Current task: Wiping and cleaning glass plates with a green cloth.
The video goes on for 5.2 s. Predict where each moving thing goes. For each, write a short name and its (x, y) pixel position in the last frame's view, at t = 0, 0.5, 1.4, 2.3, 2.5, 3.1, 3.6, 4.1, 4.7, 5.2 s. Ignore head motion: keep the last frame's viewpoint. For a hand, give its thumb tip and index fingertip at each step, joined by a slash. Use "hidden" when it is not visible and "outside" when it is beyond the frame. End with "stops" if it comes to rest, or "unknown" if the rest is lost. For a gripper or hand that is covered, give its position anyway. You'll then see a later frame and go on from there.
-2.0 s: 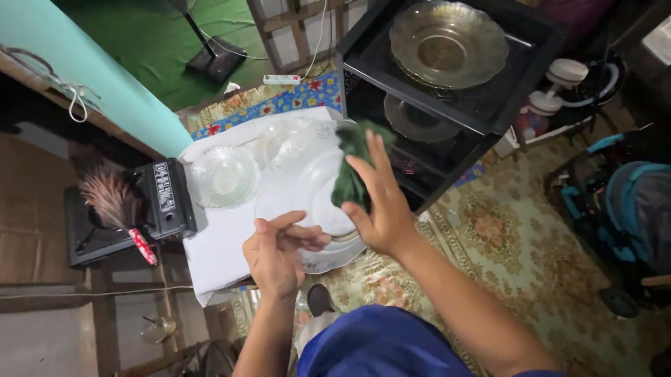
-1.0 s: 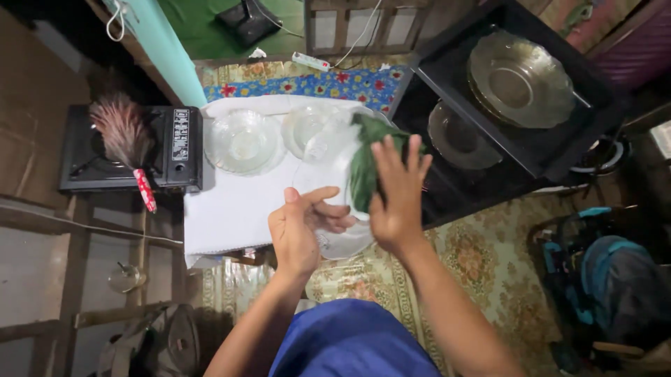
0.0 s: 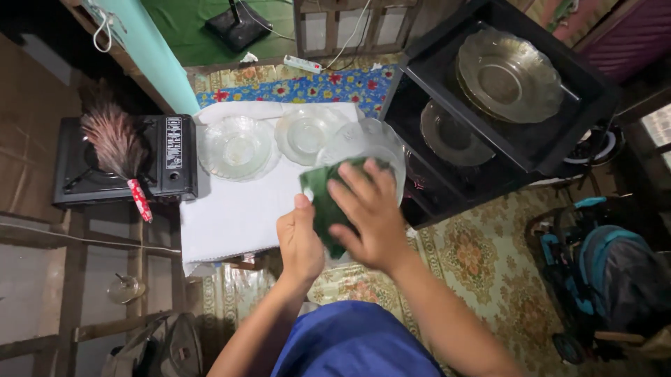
green cloth: (330, 199) (326, 210) (372, 184) (381, 206) (326, 210) (321, 213) (341, 200) (349, 171) (365, 172) (351, 250)
clear scalloped glass plate: (356, 188) (345, 183) (356, 184) (328, 212) (343, 209) (322, 195) (324, 190) (338, 201) (368, 221) (392, 244)
left hand: (294, 203)/(328, 222) (284, 204)/(316, 213) (335, 217)/(349, 223) (274, 243)/(283, 195) (291, 239)/(301, 197) (270, 221)/(279, 181) (269, 208)/(281, 170) (285, 224)/(293, 176) (314, 241)/(327, 189) (338, 268)/(353, 227)
right hand: (331, 231)/(332, 184) (325, 244)/(331, 199) (380, 179)/(369, 157) (376, 214)/(375, 187) (316, 252)/(316, 191) (309, 278)/(311, 203) (315, 269)/(331, 186) (324, 243)/(337, 157) (336, 255)/(356, 157) (349, 347)/(343, 240)

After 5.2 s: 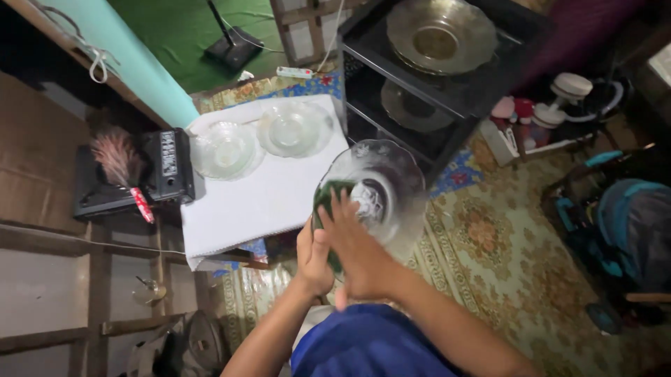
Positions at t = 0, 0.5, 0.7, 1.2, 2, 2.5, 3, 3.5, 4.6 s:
green cloth: (331, 215) (370, 248) (397, 219) (378, 248) (372, 240) (412, 214) (428, 209) (425, 202) (282, 227)
clear scalloped glass plate: (370, 204) (402, 222) (434, 248) (412, 221) (303, 194) (376, 142) hidden hidden (393, 114)
left hand: (318, 232)/(333, 195) (350, 248)/(351, 203) (369, 252)/(379, 218) (363, 229)/(369, 199) (264, 195)/(288, 189) (336, 156)/(344, 150) (383, 125)/(382, 115) (386, 130)/(383, 121) (265, 222)/(266, 210)
right hand: (339, 306)/(324, 207) (376, 345)/(361, 239) (385, 301)/(387, 210) (362, 319)/(369, 238) (362, 222)/(372, 222) (410, 190)/(426, 209) (436, 199)/(437, 202) (445, 186)/(436, 189) (285, 219)/(292, 216)

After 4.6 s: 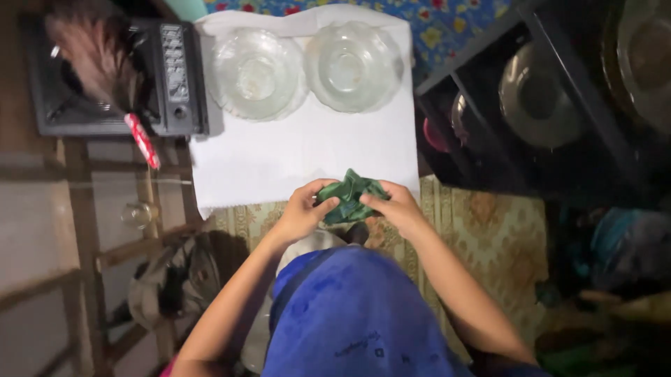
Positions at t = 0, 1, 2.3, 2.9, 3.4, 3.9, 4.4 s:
green cloth: (350, 198) (245, 56) (245, 56) outside outside (395, 77) (643, 234)
clear swirl-ribbed glass plate: (256, 74) (256, 74) (266, 78) (261, 28) outside (427, 27) (566, 204)
left hand: (341, 198)/(341, 182) (202, 81)/(187, 66) (226, 93)/(215, 95) outside outside (354, 45)/outside (580, 204)/(580, 153)
right hand: (361, 195)/(363, 188) (270, 63)/(278, 36) (290, 43)/(294, 33) outside (220, 14)/outside (386, 150)/(401, 44) (539, 274)/(590, 193)

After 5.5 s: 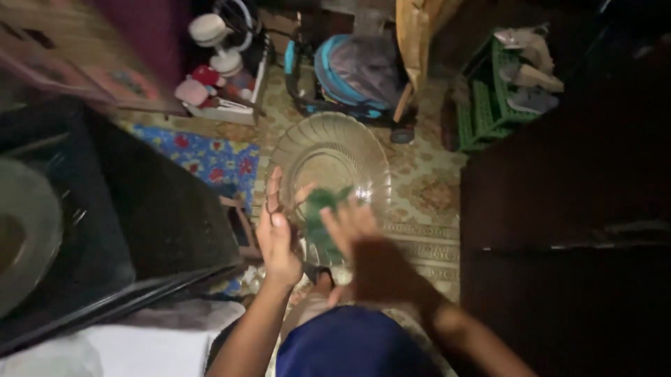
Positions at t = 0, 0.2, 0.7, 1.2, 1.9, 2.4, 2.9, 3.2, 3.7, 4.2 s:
green cloth: (327, 220) (320, 191) (316, 172) (325, 125) outside (324, 56) (296, 26) outside outside outside
clear swirl-ribbed glass plate: (329, 183) (353, 182) (345, 140) (324, 84) (385, 27) (297, 66) (292, 56) outside outside outside
left hand: (277, 218)/(277, 175) (297, 197)/(315, 177) (302, 155)/(304, 134) (285, 95)/(273, 83) (365, 50)/(372, 49) (273, 81)/(279, 77) (255, 65)/(283, 59) (259, 13)/(293, 24) outside outside
right hand: (334, 244)/(323, 206) (327, 265)/(320, 172) (330, 232)/(313, 160) (343, 165)/(321, 119) (401, 17)/outside (341, 61)/(333, 68) (308, 41)/(287, 14) (319, 25)/outside outside outside

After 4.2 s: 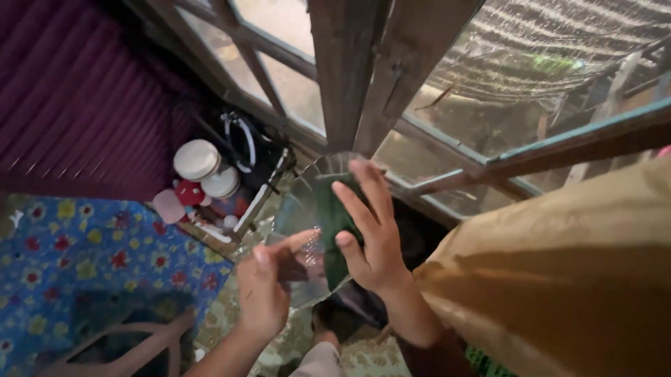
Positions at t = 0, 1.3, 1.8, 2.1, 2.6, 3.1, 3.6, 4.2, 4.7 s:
green cloth: (338, 225) (176, 284) outside outside hidden outside outside outside hidden
clear swirl-ribbed glass plate: (323, 228) (202, 224) outside outside outside outside outside outside hidden
left hand: (259, 251)/(309, 237) (145, 294)/(185, 302) outside outside unknown
right hand: (341, 241)/(332, 190) (181, 337)/(147, 305) outside outside unknown

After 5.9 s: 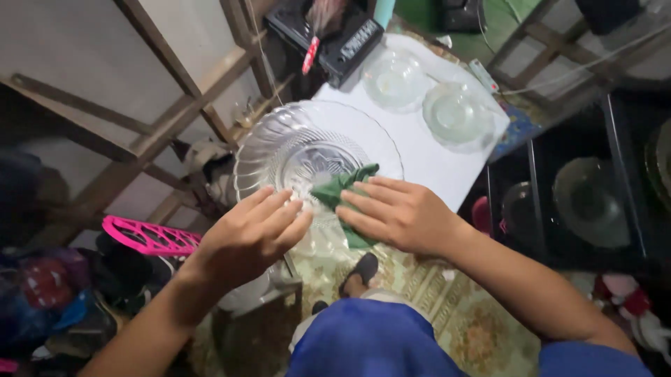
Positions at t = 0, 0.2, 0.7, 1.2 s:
green cloth: (349, 199) (373, 179) (433, 110) (459, 143)
clear swirl-ribbed glass plate: (318, 176) (342, 167) (437, 139) (452, 128)
left hand: (302, 222)/(309, 213) (320, 214)/(326, 204) (410, 169)/(410, 166) (428, 147)/(426, 143)
right hand: (357, 218)/(342, 207) (384, 200)/(370, 191) (431, 195)/(409, 113) (468, 186)/(439, 129)

